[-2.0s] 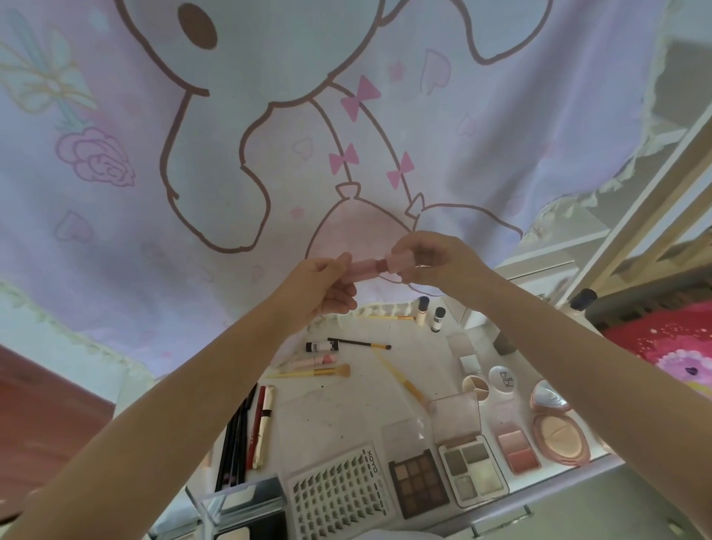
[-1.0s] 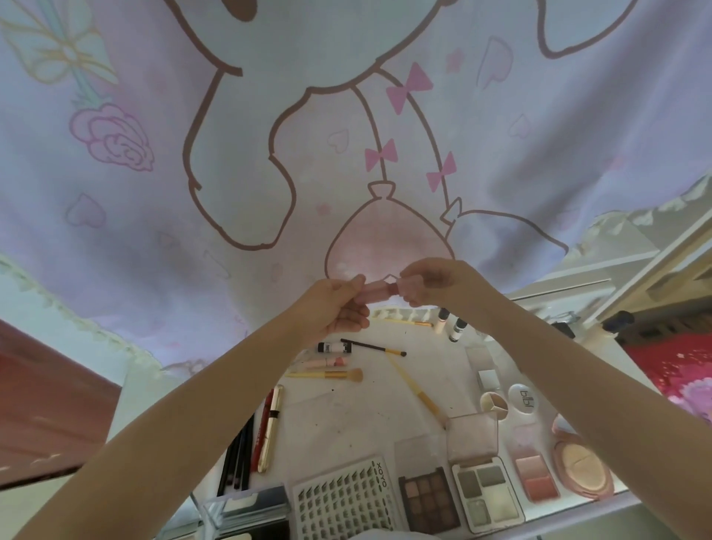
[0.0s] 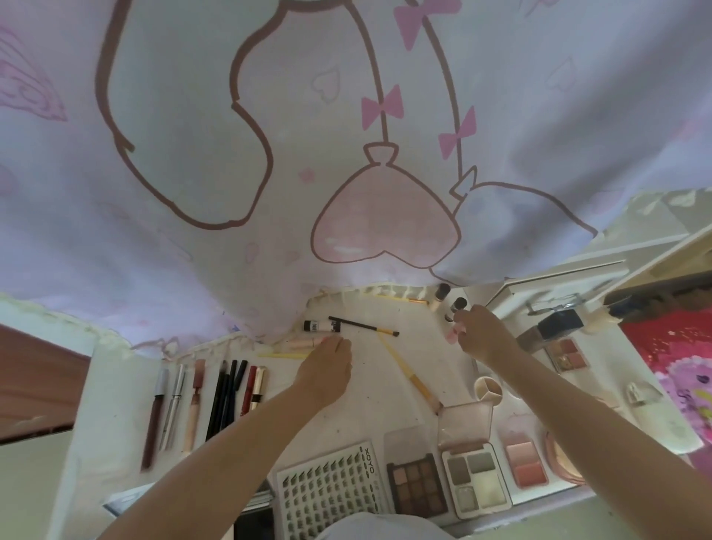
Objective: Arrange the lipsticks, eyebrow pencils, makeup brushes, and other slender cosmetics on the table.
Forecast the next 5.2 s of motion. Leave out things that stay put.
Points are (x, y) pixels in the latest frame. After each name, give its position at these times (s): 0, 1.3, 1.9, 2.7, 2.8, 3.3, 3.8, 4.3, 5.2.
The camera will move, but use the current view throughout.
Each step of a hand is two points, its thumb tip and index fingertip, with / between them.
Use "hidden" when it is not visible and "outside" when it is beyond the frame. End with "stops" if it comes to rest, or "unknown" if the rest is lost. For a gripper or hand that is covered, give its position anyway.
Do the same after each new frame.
small white tube with black cap: (322, 326) (324, 332) (376, 331) (420, 333) (418, 321) (376, 282) (405, 320) (405, 300) (394, 312)
left hand: (348, 356)/(347, 337) (305, 333)/(306, 310) (353, 313)/(344, 350) (398, 304)/(410, 327) (423, 319)/(422, 323) (373, 299)/(363, 301) (396, 330)/(388, 339) (399, 310)/(387, 307) (399, 307)/(392, 296)
right hand: (458, 326)/(452, 315) (337, 327)/(335, 325) (393, 297)/(405, 325) (438, 296)/(443, 348) (444, 287)/(445, 345) (438, 240)/(438, 290) (414, 287)/(441, 320) (413, 271)/(408, 299) (415, 304)/(416, 307)

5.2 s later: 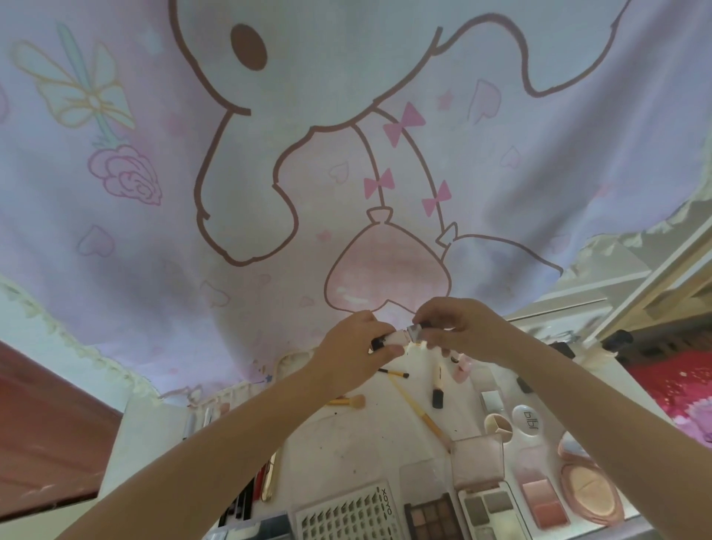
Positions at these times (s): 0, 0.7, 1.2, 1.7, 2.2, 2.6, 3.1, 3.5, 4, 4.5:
small white tube with black cap: (398, 337) (426, 358) (475, 391) stops
pink patterned lipstick: (329, 389) (329, 389) (329, 389) (331, 383) (321, 371) (350, 367) (368, 365) (421, 337) (396, 363) (391, 383)
left hand: (402, 334)/(397, 328) (424, 365)/(422, 344) (370, 408)/(364, 393) (319, 387)/(323, 380) (316, 384)/(310, 384) (334, 374)/(341, 371) (360, 369)/(351, 382) (324, 363)/(316, 380) (370, 376)/(373, 388) (373, 387)/(386, 392)
right hand: (415, 330)/(415, 331) (438, 358)/(435, 354) (474, 380)/(474, 376) (438, 379)/(444, 373) (368, 382)/(368, 378) (358, 369)/(355, 358) (380, 361)/(379, 367) (435, 336)/(431, 343) (414, 357)/(410, 368) (414, 379)/(409, 389)

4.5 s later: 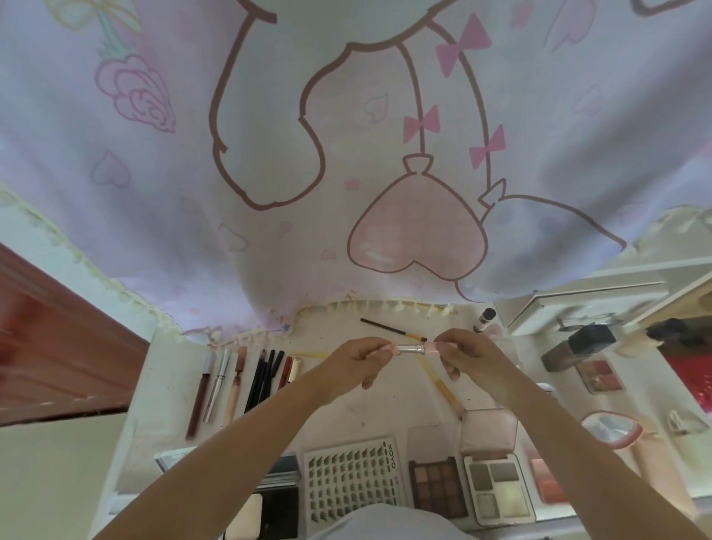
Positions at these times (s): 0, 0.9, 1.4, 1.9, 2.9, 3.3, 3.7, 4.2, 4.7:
pink patterned lipstick: (412, 349) (432, 358) hidden hidden (473, 362) (473, 362) hidden hidden hidden
yellow brush with fluffy tan head: (309, 355) (309, 355) (309, 355) (309, 355) (356, 357) (346, 342) (368, 350) (350, 346) (385, 350)
yellow brush with small dark head: (442, 385) (442, 385) (442, 385) (442, 385) (442, 385) (442, 385) (442, 385) (355, 342) (398, 362)
thin black brush with gold ferrule: (393, 330) (393, 330) (393, 330) (393, 330) (393, 330) (393, 330) (400, 318) (400, 345) (413, 363)
left hand: (392, 349)/(405, 356) (422, 356)/(417, 369) (471, 366)/(467, 353) (455, 355)/(458, 340) (344, 344)/(345, 346) (342, 335)/(338, 327) (375, 346)/(353, 339) (351, 353)/(345, 353) (395, 355)/(389, 355)
right hand: (435, 346)/(430, 356) (481, 372)/(470, 366) (527, 422)/(522, 418) (531, 383)/(522, 391) (382, 369)/(376, 359) (401, 340)/(386, 329) (417, 318)/(411, 306) (408, 335)/(401, 334) (416, 353)/(396, 353)

